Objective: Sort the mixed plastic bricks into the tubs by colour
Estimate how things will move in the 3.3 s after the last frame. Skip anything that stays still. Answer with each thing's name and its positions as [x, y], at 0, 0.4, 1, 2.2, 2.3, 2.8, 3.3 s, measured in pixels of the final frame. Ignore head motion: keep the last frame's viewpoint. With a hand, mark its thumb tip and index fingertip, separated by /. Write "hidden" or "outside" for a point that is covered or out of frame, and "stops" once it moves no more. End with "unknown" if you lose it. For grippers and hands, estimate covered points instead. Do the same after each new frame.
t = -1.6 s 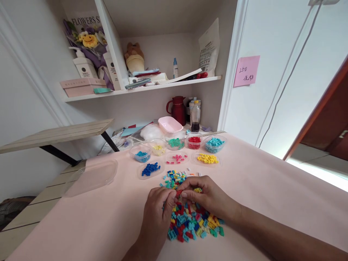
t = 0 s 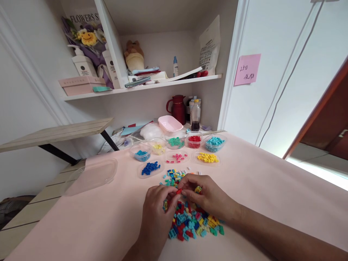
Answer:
left hand: [176, 195]/[178, 193] [176, 196]/[179, 195] [177, 197]/[179, 197] [174, 194]/[176, 195] [174, 195]/[177, 196] [171, 195]/[176, 198] [158, 184]/[161, 182]
right hand: [184, 193]/[181, 194] [187, 197]/[182, 196] [189, 199]/[181, 198] [183, 199]/[173, 191] [182, 199]/[175, 193] [182, 198]/[179, 197] [191, 177]/[188, 177]

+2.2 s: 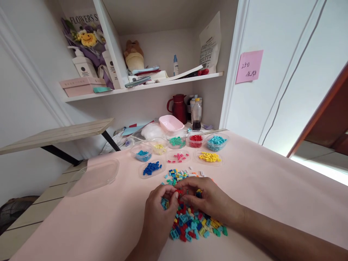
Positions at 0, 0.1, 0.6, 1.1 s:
left hand: [176, 194]/[178, 195] [176, 195]/[179, 196] [173, 196]/[178, 198] [159, 184]/[163, 183]
right hand: [185, 199]/[174, 191] [184, 199]/[177, 194] [184, 198]/[180, 198] [193, 177]/[189, 177]

